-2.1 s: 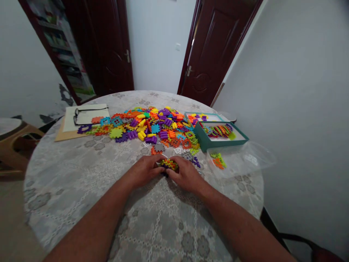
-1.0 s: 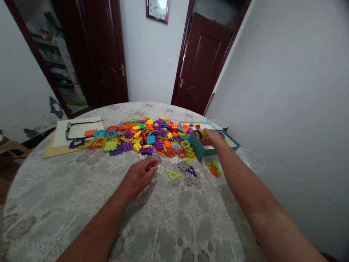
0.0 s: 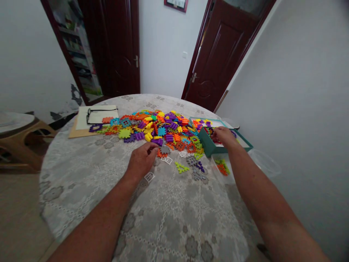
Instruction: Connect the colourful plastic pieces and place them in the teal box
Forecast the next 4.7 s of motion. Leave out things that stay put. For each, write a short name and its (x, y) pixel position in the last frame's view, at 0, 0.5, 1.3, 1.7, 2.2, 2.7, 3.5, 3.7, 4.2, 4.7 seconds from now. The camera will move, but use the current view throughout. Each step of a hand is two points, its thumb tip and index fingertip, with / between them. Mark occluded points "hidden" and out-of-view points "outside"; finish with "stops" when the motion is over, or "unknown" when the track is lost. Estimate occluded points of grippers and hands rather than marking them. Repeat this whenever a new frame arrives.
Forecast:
stack of orange and grey gear pieces: (164, 151) (164, 152) (166, 157) (165, 157) (165, 159) (166, 158) (167, 161) stops
left hand: (156, 149)/(158, 148) (156, 160)/(162, 153) (162, 159)/(167, 152) (161, 158)/(164, 157) (157, 154)/(159, 153) (163, 162)/(168, 158) (165, 164)/(169, 161) (163, 164)/(168, 160) (166, 164)/(172, 155) (165, 164)/(169, 159)
right hand: (212, 129)/(212, 132) (178, 155)/(174, 149) (169, 165)/(166, 161) (170, 160)/(167, 158) (173, 158)/(169, 158) (174, 157)/(171, 153) (188, 159)/(188, 155) (179, 161)/(175, 159) (174, 158)/(168, 157) (180, 152)/(181, 149)

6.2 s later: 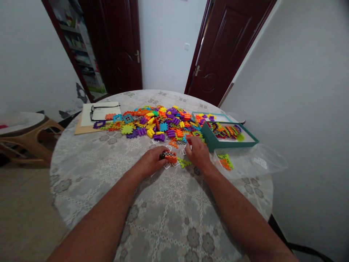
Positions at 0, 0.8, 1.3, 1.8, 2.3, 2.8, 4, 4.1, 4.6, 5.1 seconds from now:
stack of orange and grey gear pieces: (170, 156) (169, 153) (169, 154) (216, 123) (221, 127) stops
stack of blue and lime gear pieces: hidden (188, 138) (188, 138) (188, 138) (188, 138) (188, 138) (181, 142) (179, 145) (170, 156) (170, 156)
right hand: (188, 144)/(186, 141) (171, 157)/(169, 150) (169, 159)/(169, 154) (215, 124)/(217, 122) (221, 125)/(226, 124) (227, 128)/(227, 126) (182, 144)/(187, 138) (180, 148)/(185, 141) (177, 159)/(177, 147) (189, 148)/(188, 144)

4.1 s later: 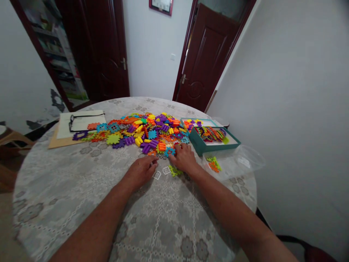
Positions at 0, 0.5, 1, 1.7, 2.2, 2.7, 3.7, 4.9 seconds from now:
stack of blue and lime gear pieces: (170, 152) (161, 165) (161, 164) (163, 166) (163, 166) (164, 169) (165, 167) (165, 166)
left hand: (157, 164)/(159, 161) (157, 167)/(161, 161) (157, 166)/(160, 163) (160, 167)/(162, 169) (160, 171)/(162, 170) (161, 174)/(164, 172) (160, 171)/(167, 164) (159, 170)/(164, 164)
right hand: (171, 155)/(175, 148) (168, 167)/(167, 155) (179, 155)/(178, 151) (170, 167)/(167, 164) (179, 159)/(175, 156) (183, 161)/(181, 162) (172, 164)/(168, 164) (175, 163)/(176, 160)

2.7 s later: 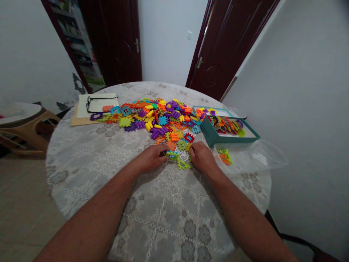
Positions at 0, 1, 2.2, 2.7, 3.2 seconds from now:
left hand: (168, 159)/(172, 157) (167, 156)/(175, 150) (166, 155)/(171, 150) (167, 156)/(172, 153) (166, 154)/(170, 144)
right hand: (192, 149)/(189, 150) (180, 151)/(176, 150) (183, 151)/(184, 147) (182, 150)/(184, 144) (177, 151)/(177, 159)

